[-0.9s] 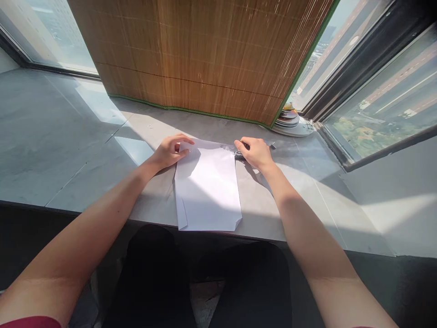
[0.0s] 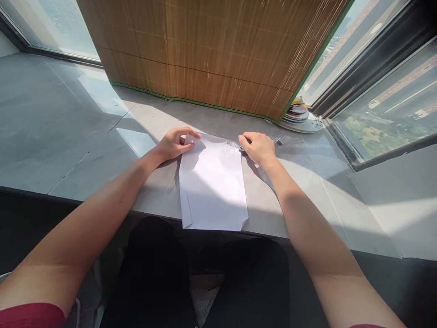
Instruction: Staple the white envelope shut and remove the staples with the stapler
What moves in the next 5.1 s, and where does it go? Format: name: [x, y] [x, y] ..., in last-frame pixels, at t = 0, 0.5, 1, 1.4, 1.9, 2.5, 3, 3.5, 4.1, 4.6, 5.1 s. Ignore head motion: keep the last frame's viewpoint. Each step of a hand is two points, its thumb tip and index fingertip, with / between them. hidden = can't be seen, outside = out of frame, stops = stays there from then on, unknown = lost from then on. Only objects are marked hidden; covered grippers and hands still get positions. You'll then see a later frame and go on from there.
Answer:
white envelope: [213, 183] [213, 183] [214, 184] [212, 183] [212, 182] [211, 181] [213, 185] [211, 173] [201, 184] [195, 191] [192, 194]
black and orange stapler: [251, 149] [251, 149] [251, 149] [251, 150] [253, 150] [255, 149] [254, 150] [261, 143] stops
left hand: [196, 145]/[200, 140] [196, 145]/[200, 141] [196, 145]/[199, 141] [195, 145]/[198, 140] [193, 143]/[197, 138] [194, 142]/[197, 136] [198, 145]/[199, 140] [186, 132]/[189, 124] [210, 142]/[209, 138] [215, 145]/[213, 149] [212, 145]/[208, 152]
right hand: [240, 137]/[245, 148] [237, 137]/[243, 150] [242, 135]/[245, 147] [245, 145]/[234, 149] [244, 147]/[234, 152] [245, 138]/[248, 149] [245, 138]/[246, 149] [245, 128]/[248, 123] [220, 143]/[224, 137] [215, 147]/[218, 141] [213, 150]/[216, 143]

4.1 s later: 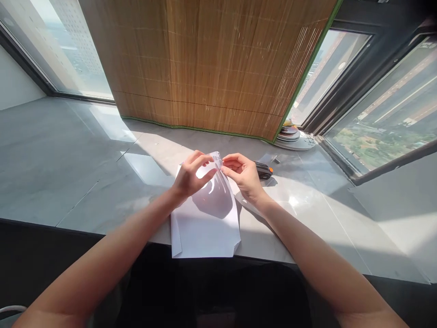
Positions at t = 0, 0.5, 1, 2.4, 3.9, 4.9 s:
white envelope: [205, 210] [199, 217] [196, 220] [207, 212] [206, 224] [205, 225]
black and orange stapler: [262, 170] [262, 170] [262, 170] [262, 170] [245, 170] [238, 176]
left hand: [212, 167]/[210, 163] [217, 169]/[215, 173] [213, 169]/[210, 175] [144, 149]/[147, 150] [204, 170]/[207, 173] [202, 171]/[206, 173]
right hand: [221, 168]/[224, 162] [217, 172]/[219, 166] [215, 174]/[217, 167] [227, 172]/[221, 173] [242, 153]/[251, 169] [239, 157]/[245, 174]

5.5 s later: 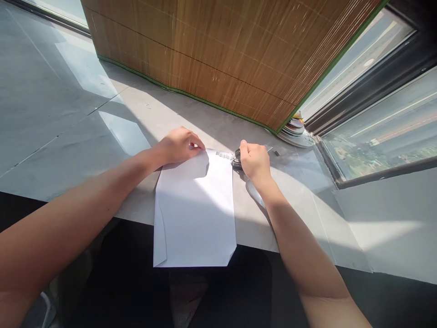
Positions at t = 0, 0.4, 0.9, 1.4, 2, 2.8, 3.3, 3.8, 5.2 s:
white envelope: [195, 209] [196, 209] [197, 209] [196, 208] [195, 207] [196, 204] [205, 199] [275, 201] [280, 200]
black and orange stapler: [242, 160] [239, 159] [241, 161] [250, 162] [252, 156] [249, 144] [211, 160] [286, 172] [293, 179]
left hand: [198, 149]/[204, 152] [199, 150]/[204, 153] [200, 150]/[204, 153] [199, 150]/[204, 153] [199, 150]/[203, 154] [180, 116]/[182, 124] [177, 116]/[176, 122] [173, 115]/[174, 122] [98, 147]/[74, 139]
right hand: [242, 140]/[242, 160] [240, 143]/[238, 161] [236, 147]/[236, 160] [233, 148]/[233, 158] [254, 137]/[250, 153] [239, 145]/[247, 150] [208, 163]/[211, 165] [275, 171]/[277, 170] [307, 203]/[298, 206]

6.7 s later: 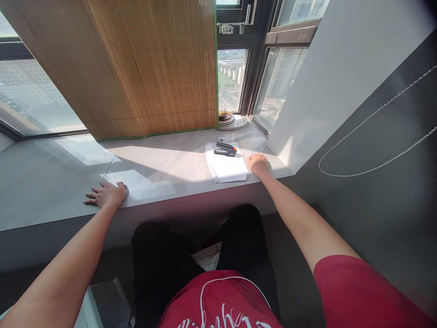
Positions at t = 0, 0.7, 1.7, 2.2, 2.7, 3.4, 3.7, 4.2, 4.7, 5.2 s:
white envelope: [226, 163] [226, 163] [157, 181] [148, 182] [156, 180] stops
black and orange stapler: [225, 149] [225, 149] [159, 164] [151, 164] [155, 164] stops
left hand: [120, 180]/[100, 184] [119, 182]/[101, 186] [119, 186]/[105, 188] [120, 187]/[107, 189] [119, 186]/[106, 188] [119, 185]/[106, 189] [117, 185]/[105, 189] [116, 186]/[104, 189] [116, 187]/[104, 189] [144, 182]/[144, 176]
right hand: [251, 158]/[250, 161] [228, 139]/[227, 136] [159, 156]/[160, 154] [155, 157]/[156, 153] [161, 153]/[160, 146] [225, 156]/[238, 161] [225, 157]/[238, 161] [223, 166]/[225, 174] stops

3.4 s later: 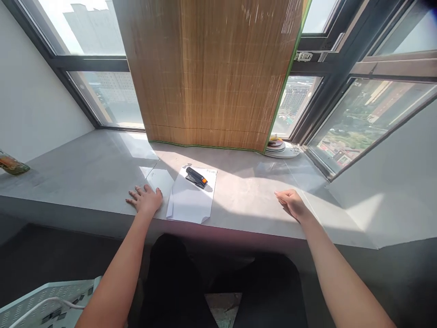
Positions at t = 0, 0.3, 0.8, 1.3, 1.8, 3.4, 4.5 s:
white envelope: [193, 195] [193, 195] [193, 195] [193, 195] [193, 197] [219, 203] [218, 205]
black and orange stapler: [196, 178] [196, 178] [196, 178] [196, 178] [196, 178] [224, 183] [227, 185]
left hand: [156, 189]/[144, 189] [155, 189]/[143, 188] [153, 190]/[142, 189] [154, 190]/[143, 189] [179, 193]/[180, 185] [226, 204]/[214, 190] [209, 195]/[204, 181]
right hand: [273, 191]/[289, 201] [274, 192]/[289, 201] [265, 199]/[266, 209] [267, 200]/[266, 209] [266, 199]/[265, 206] [229, 187]/[226, 184] [238, 189]/[237, 187]

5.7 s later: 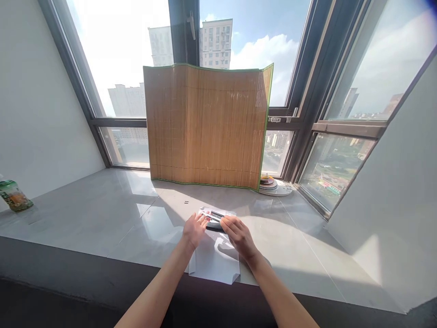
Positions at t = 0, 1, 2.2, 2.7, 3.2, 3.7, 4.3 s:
small strip of staples: [186, 202] [186, 202] [186, 202] [186, 202] [187, 207] [188, 211] [197, 219]
left hand: [195, 212]/[206, 209] [211, 223]/[212, 218] [175, 225]/[171, 218] [176, 226]/[171, 219] [186, 206]/[189, 201] [188, 212]/[189, 213] [197, 218]/[196, 220]
right hand: [228, 228]/[216, 224] [223, 228]/[223, 216] [265, 209]/[263, 209] [265, 206]/[263, 207] [250, 215]/[248, 221] [249, 213]/[248, 219] [223, 230]/[224, 221]

